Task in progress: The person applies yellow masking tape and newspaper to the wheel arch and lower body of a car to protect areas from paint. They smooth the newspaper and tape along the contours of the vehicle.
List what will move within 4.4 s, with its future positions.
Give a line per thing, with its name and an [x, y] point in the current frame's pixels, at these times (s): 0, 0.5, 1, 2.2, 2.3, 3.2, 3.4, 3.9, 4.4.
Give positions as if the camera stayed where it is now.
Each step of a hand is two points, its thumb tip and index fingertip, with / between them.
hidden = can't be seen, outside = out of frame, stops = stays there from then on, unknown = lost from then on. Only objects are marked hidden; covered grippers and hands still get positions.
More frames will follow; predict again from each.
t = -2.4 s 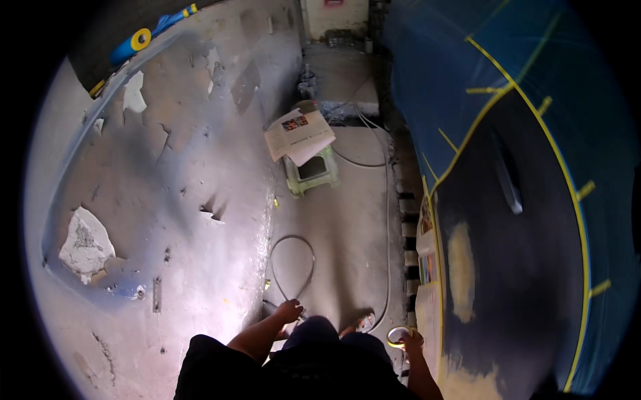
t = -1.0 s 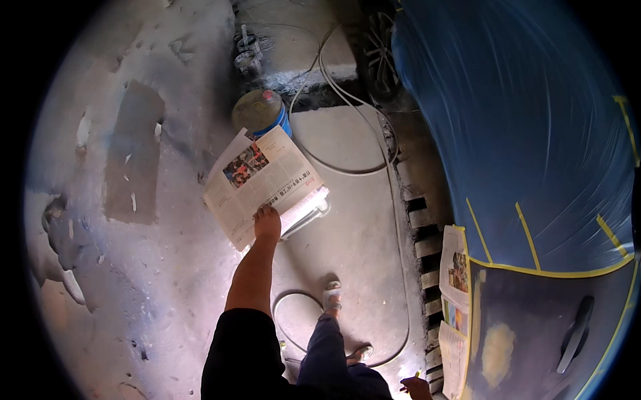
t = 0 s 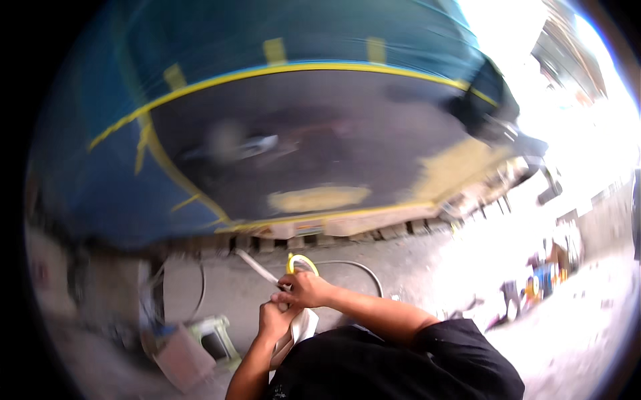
yellow masking tape roll: [301, 268] [435, 266] [507, 306] [609, 234] [613, 220] [606, 174] [598, 170] [577, 161] [557, 152]
newspaper sheet: [288, 320] [413, 285] [488, 287] [570, 224] [575, 217] [582, 174] [574, 173] [556, 179] [542, 176]
left hand: [303, 303]/[292, 302] [356, 268]/[342, 279] [473, 258]/[460, 253] [530, 195]/[528, 189] [533, 193]/[530, 187] [555, 165]/[567, 150] [555, 165]/[565, 142] [524, 158]/[524, 156] [512, 144]/[514, 138]
right hand: [274, 298]/[283, 282] [422, 271]/[420, 274] [485, 297]/[500, 292] [598, 235]/[599, 237] [602, 223]/[604, 225] [598, 179]/[599, 177] [601, 178]/[597, 175] [571, 172]/[573, 171] [553, 161]/[555, 160]

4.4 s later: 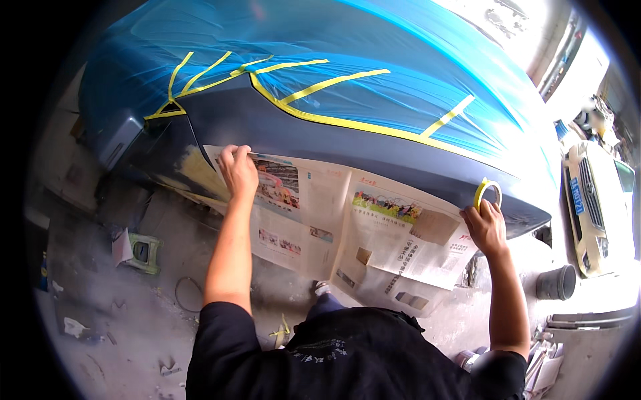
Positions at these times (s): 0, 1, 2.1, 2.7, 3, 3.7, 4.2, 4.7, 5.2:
yellow masking tape roll: [488, 196] [312, 217] [367, 186] [406, 185] [405, 186] [400, 187] stops
newspaper sheet: [340, 228] [351, 206] [336, 201] [336, 201] [336, 201] [341, 201] [341, 197] [352, 197] [352, 206]
left hand: [246, 155]/[248, 147] [294, 154]/[248, 143] [303, 160]/[303, 159] [220, 135]/[222, 138] [222, 134]/[220, 137] [218, 134]/[214, 139] [231, 141]/[223, 138] [311, 172]/[290, 148] [345, 191]/[328, 161]
right hand: [464, 214]/[471, 214] [330, 224]/[329, 199] [368, 192]/[364, 178] [410, 179]/[414, 185] [412, 177]/[414, 185] [408, 191]/[410, 190] [406, 177]/[413, 186] [403, 180]/[411, 188] [395, 186]/[406, 186]

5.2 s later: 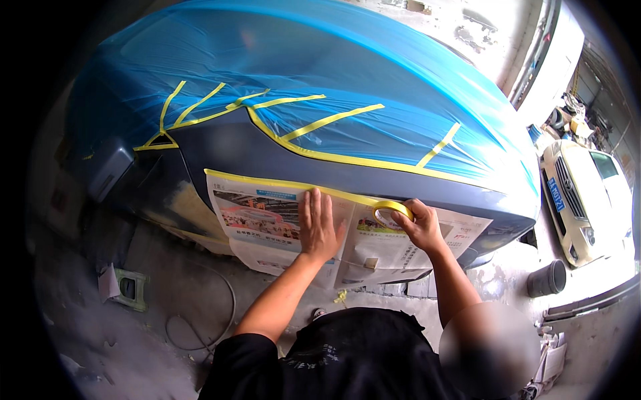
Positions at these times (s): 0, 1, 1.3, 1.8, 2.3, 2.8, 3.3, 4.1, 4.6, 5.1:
yellow masking tape roll: [394, 214] [476, 220] [485, 226] [495, 230] hidden hidden hidden [483, 318] [534, 337] [574, 312]
newspaper sheet: [346, 235] [341, 237] [341, 235] [360, 242] [359, 237] [362, 236] [354, 243] [331, 293] [395, 339] [486, 346]
left hand: [342, 222]/[326, 196] [367, 230]/[355, 198] [387, 238]/[392, 207] [383, 236]/[393, 208] [413, 244]/[436, 224] [484, 232]/[490, 222] [485, 251]/[480, 252] outside/[485, 389] [516, 367]/[542, 361] [503, 345]/[514, 333]
right hand: [393, 215]/[401, 214] [470, 218]/[481, 228] [472, 232]/[482, 237] [486, 229]/[493, 240] [483, 220]/[489, 230] [494, 233]/[495, 232] [488, 251]/[486, 248] [485, 317]/[490, 295] [516, 378]/[521, 355] [562, 337]/[565, 333]

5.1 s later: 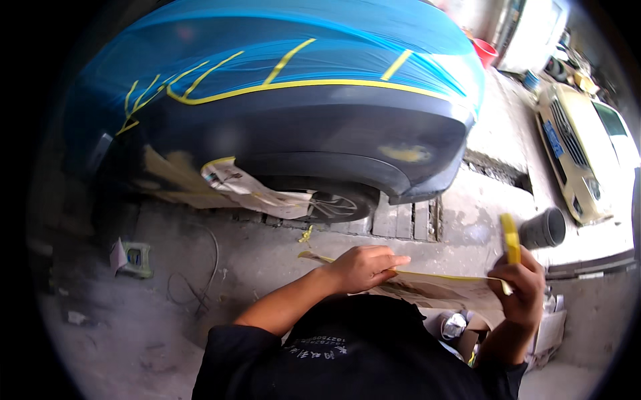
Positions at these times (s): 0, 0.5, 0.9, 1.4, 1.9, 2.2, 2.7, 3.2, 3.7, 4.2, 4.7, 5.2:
yellow masking tape roll: [510, 240] [576, 207] [544, 194] [498, 184] [491, 179] [494, 174] [491, 175] [491, 176] [497, 174] [490, 171] [488, 180] [488, 177]
newspaper sheet: [426, 288] [417, 260] [364, 225] [328, 197] [333, 192] [330, 190] [330, 191] [331, 188] [332, 190] [337, 191] stops
left hand: [394, 273]/[409, 259] [307, 243]/[307, 239] [253, 208]/[252, 207] [235, 162]/[235, 163] [237, 160]/[237, 161] [235, 161]/[237, 163] [233, 159]/[234, 164] [236, 168]/[234, 159] [238, 172]/[239, 159] [245, 171]/[247, 158] [249, 170]/[252, 157] [255, 171]/[260, 156]
right hand: [490, 283]/[493, 274] [582, 217]/[576, 219] [549, 198]/[542, 194] [494, 183]/[489, 181] [486, 178]/[483, 176] [489, 173]/[484, 172] [485, 175]/[482, 173] [486, 175]/[482, 174] [490, 171]/[486, 171] [485, 171]/[481, 171] [483, 180]/[479, 180] [485, 178]/[481, 177]

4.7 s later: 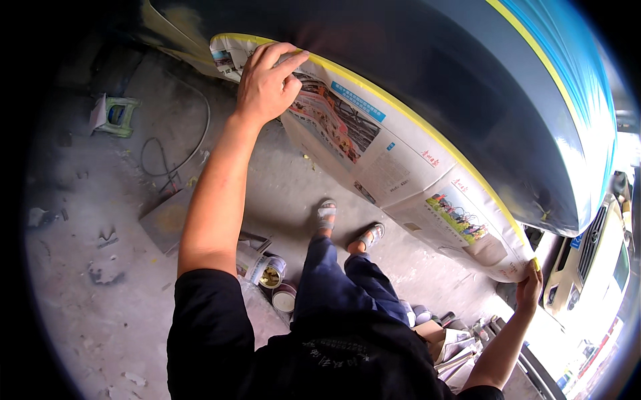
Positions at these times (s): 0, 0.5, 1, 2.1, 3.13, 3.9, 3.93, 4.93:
yellow masking tape roll: [536, 266] [537, 262] [534, 262] [526, 249] [513, 238] [497, 224] [496, 224] [491, 221]
newspaper sheet: [406, 180] [410, 180] [417, 174] [422, 175] [455, 197] [465, 208] [465, 207] [465, 214]
left hand: [289, 73]/[306, 55] [299, 82]/[321, 61] [316, 90]/[345, 70] [396, 143]/[428, 134] [439, 178]/[467, 172] [462, 202]/[475, 183] [462, 202]/[476, 184] [469, 213]/[481, 194]
right hand: [533, 264]/[530, 256] [535, 261]/[532, 252] [535, 261]/[530, 251] [525, 250]/[521, 240] [510, 237]/[504, 230] [494, 224]/[487, 219] [493, 224]/[486, 219] [483, 221]/[477, 216]

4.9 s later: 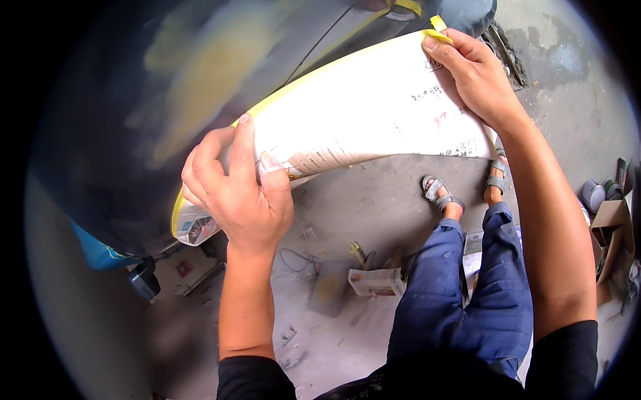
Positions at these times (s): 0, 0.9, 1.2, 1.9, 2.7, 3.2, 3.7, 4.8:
yellow masking tape roll: [440, 25] [434, 24] [434, 29] [437, 34] [440, 41] [436, 32] [439, 45] [484, 40]
newspaper sheet: [320, 130] [338, 112] [338, 116] [362, 117] [351, 119] [346, 117] [339, 114] [292, 142]
left hand: [271, 158]/[248, 122] [300, 133]/[278, 97] [297, 134]/[280, 96] [288, 141]/[267, 103] [281, 152]/[264, 104] [295, 144]/[278, 98] [342, 153]/[322, 100] [430, 123]/[413, 64]
right hand: [426, 45]/[420, 52] [409, 41]/[411, 43] [410, 49]/[413, 49] [430, 47]/[431, 65] [425, 56]/[426, 75] [406, 47]/[408, 50] [394, 50]/[398, 51] [444, 53]/[456, 57]

